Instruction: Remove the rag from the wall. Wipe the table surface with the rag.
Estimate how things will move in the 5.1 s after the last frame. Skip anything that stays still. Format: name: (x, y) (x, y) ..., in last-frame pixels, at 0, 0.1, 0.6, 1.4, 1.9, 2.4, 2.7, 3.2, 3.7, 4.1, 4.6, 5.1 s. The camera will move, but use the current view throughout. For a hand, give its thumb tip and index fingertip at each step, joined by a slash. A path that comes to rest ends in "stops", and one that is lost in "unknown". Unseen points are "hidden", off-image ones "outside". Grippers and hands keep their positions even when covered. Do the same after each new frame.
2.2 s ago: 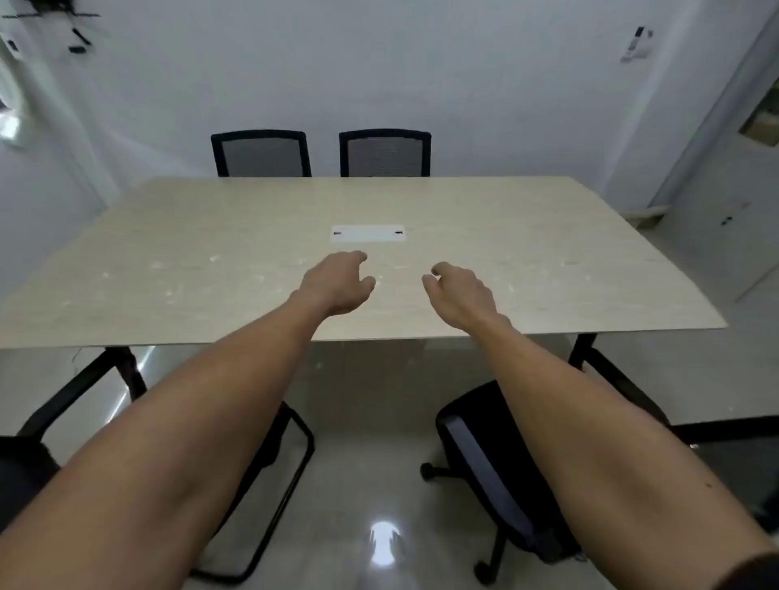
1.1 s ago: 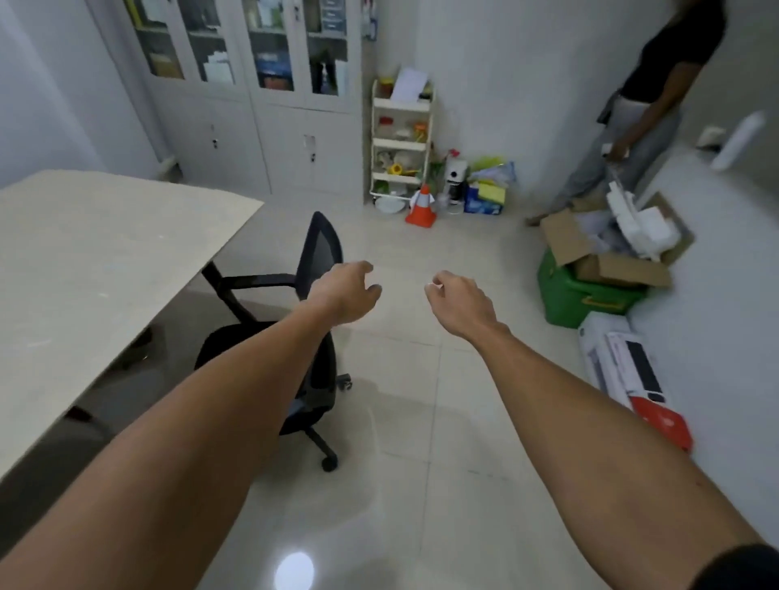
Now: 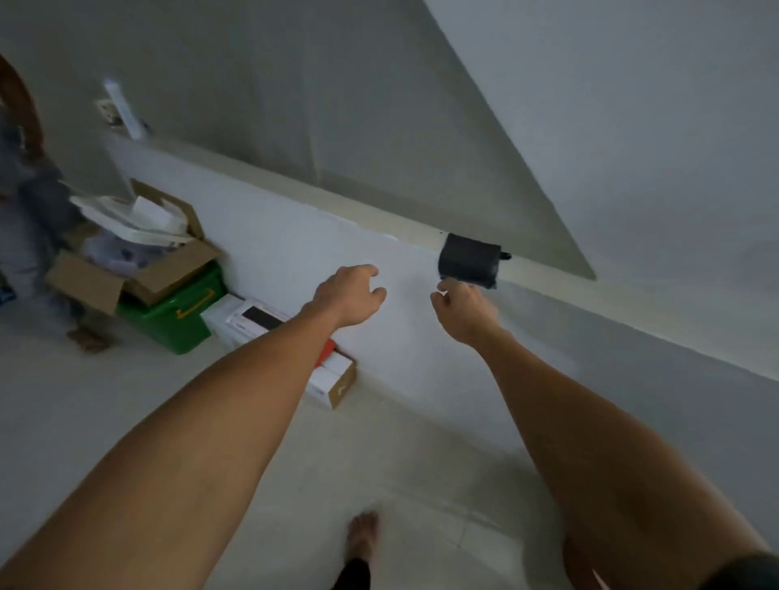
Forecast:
dark gray folded rag: (470, 260) (470, 260) (474, 254) (472, 275) (476, 256) (448, 257) (385, 273) (153, 350) outside hidden hidden hidden
left hand: (384, 290)/(373, 270) (409, 275)/(399, 256) (459, 236)/(456, 229) (457, 240)/(458, 240) (456, 221)/(464, 223) (425, 221)/(436, 224) (353, 245)/(361, 247) (62, 350)/(76, 347) unknown
right hand: (438, 292)/(440, 288) (460, 281)/(461, 280) (500, 248)/(503, 248) (500, 251)/(495, 251) (504, 237)/(503, 233) (486, 247)/(478, 243) (421, 253)/(415, 251) (173, 315)/(175, 318) outside unknown

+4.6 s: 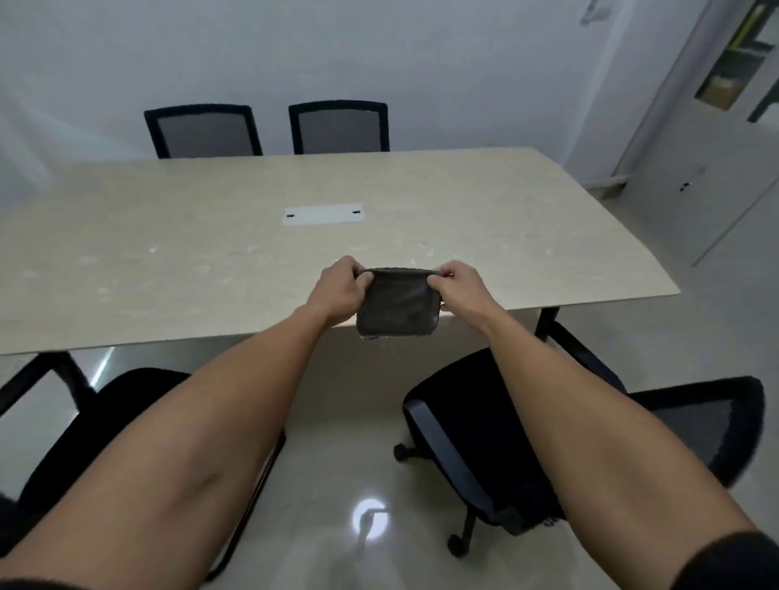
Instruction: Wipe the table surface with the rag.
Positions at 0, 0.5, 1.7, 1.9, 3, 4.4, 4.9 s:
dark gray folded rag: (398, 302) (354, 270) (405, 263) (424, 271) (454, 260) (527, 253) (538, 243)
left hand: (366, 273)/(362, 282) (324, 241)/(320, 249) (387, 234)/(383, 243) (407, 244)/(403, 251) (406, 273)/(387, 260) (476, 261)/(467, 245) (477, 261)/(469, 245)
right hand: (431, 283)/(427, 282) (382, 246)/(379, 246) (425, 251)/(424, 252) (445, 262)/(443, 262) (435, 260)/(448, 251) (515, 247)/(527, 242) (526, 235)/(538, 231)

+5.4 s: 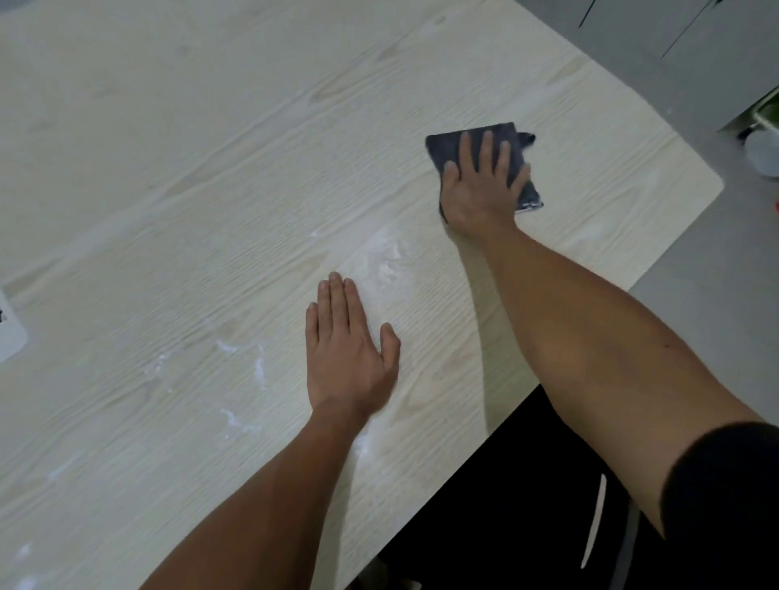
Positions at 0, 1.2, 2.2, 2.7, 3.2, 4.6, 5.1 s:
dark gray folded rag: (482, 170) (451, 144) (454, 237) (390, 297) (350, 284) (365, 299) (423, 296)
left hand: (382, 324)/(340, 281) (385, 323)/(342, 279) (359, 372)/(305, 318) (275, 446)/(187, 413) (274, 446)/(185, 415) stops
right hand: (455, 161)/(473, 134) (415, 136)/(431, 111) (427, 251)/(421, 212) (362, 318)/(356, 274) (321, 301)/(320, 259) (338, 315)/(333, 274) (388, 296)/(405, 255)

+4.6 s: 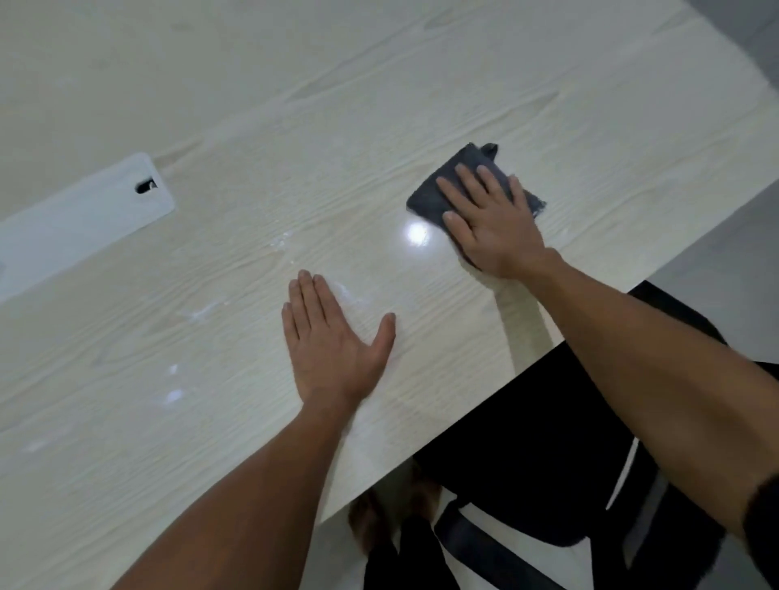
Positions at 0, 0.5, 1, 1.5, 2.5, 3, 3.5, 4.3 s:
dark gray folded rag: (475, 199) (526, 203) (520, 189) (534, 183) (536, 191) (454, 215) (542, 257) (349, 248)
left hand: (386, 312)/(309, 278) (387, 313)/(310, 278) (387, 312)/(311, 277) (388, 311)/(311, 277) (390, 312)/(314, 276) (387, 312)/(311, 279) (383, 312)/(311, 276) (298, 378)/(237, 330)
right hand: (450, 210)/(445, 176) (498, 197)/(512, 167) (492, 181)/(505, 152) (506, 172)/(520, 144) (509, 196)/(510, 165) (434, 240)/(420, 207) (505, 246)/(536, 220) (308, 244)/(344, 213)

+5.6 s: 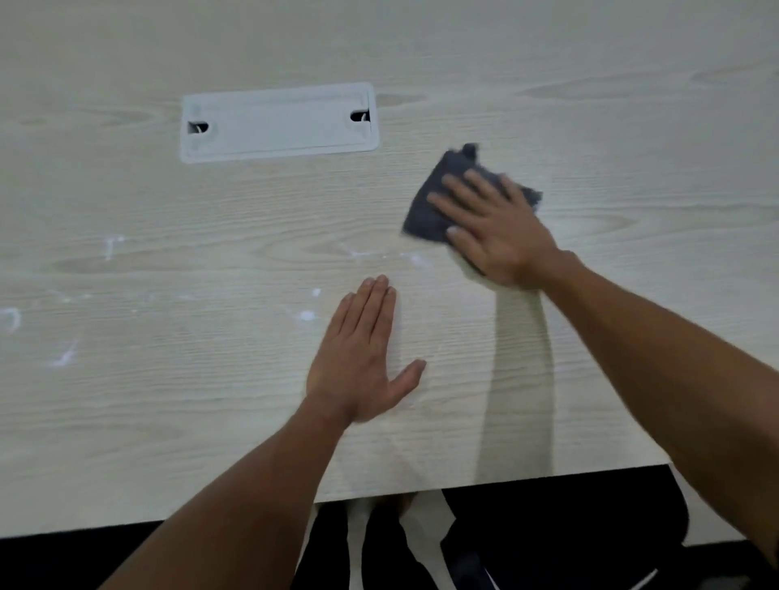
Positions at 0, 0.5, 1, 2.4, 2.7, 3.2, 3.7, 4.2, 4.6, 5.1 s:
dark gray folded rag: (467, 203) (474, 181) (514, 227) (391, 198) (264, 237) (302, 235) (449, 322) (356, 301) (285, 337) (518, 378)
left hand: (418, 356)/(384, 288) (418, 355)/(382, 287) (420, 355)/(382, 285) (291, 381)/(228, 312) (289, 380)/(227, 311) (289, 381)/(224, 312) (276, 394)/(216, 320) (226, 421)/(171, 359) (220, 420)/(169, 358) (248, 428)/(211, 368)
right hand: (451, 227)/(435, 193) (455, 201)/(441, 169) (490, 239)/(486, 202) (354, 186)/(390, 158) (248, 260)/(235, 228) (268, 247)/(278, 208) (413, 300)/(458, 282) (335, 317)/(338, 275) (246, 354)/(270, 308) (486, 366)/(518, 332)

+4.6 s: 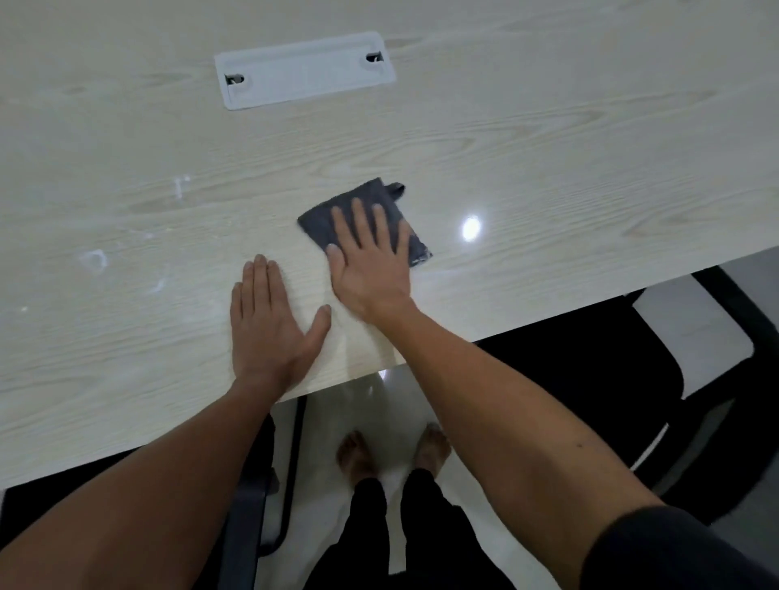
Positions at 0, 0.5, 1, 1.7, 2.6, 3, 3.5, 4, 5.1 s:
dark gray folded rag: (363, 230) (554, 231) (429, 254) (318, 301) (416, 240) (338, 263) (271, 201) (189, 201) (204, 259)
left hand: (321, 308)/(263, 266) (347, 311)/(303, 267) (324, 314)/(304, 269) (259, 307)/(242, 272) (249, 322)/(228, 286) (245, 320)/(217, 286) (228, 309)/(190, 280) (225, 307)/(188, 279) (188, 325)/(133, 302)
right hand: (335, 246)/(344, 210) (529, 224)/(545, 198) (415, 272)/(402, 241) (274, 337)/(283, 289) (390, 248)/(400, 213) (325, 287)/(314, 253) (265, 228)/(245, 203) (183, 232)/(161, 212) (198, 296)/(170, 273)

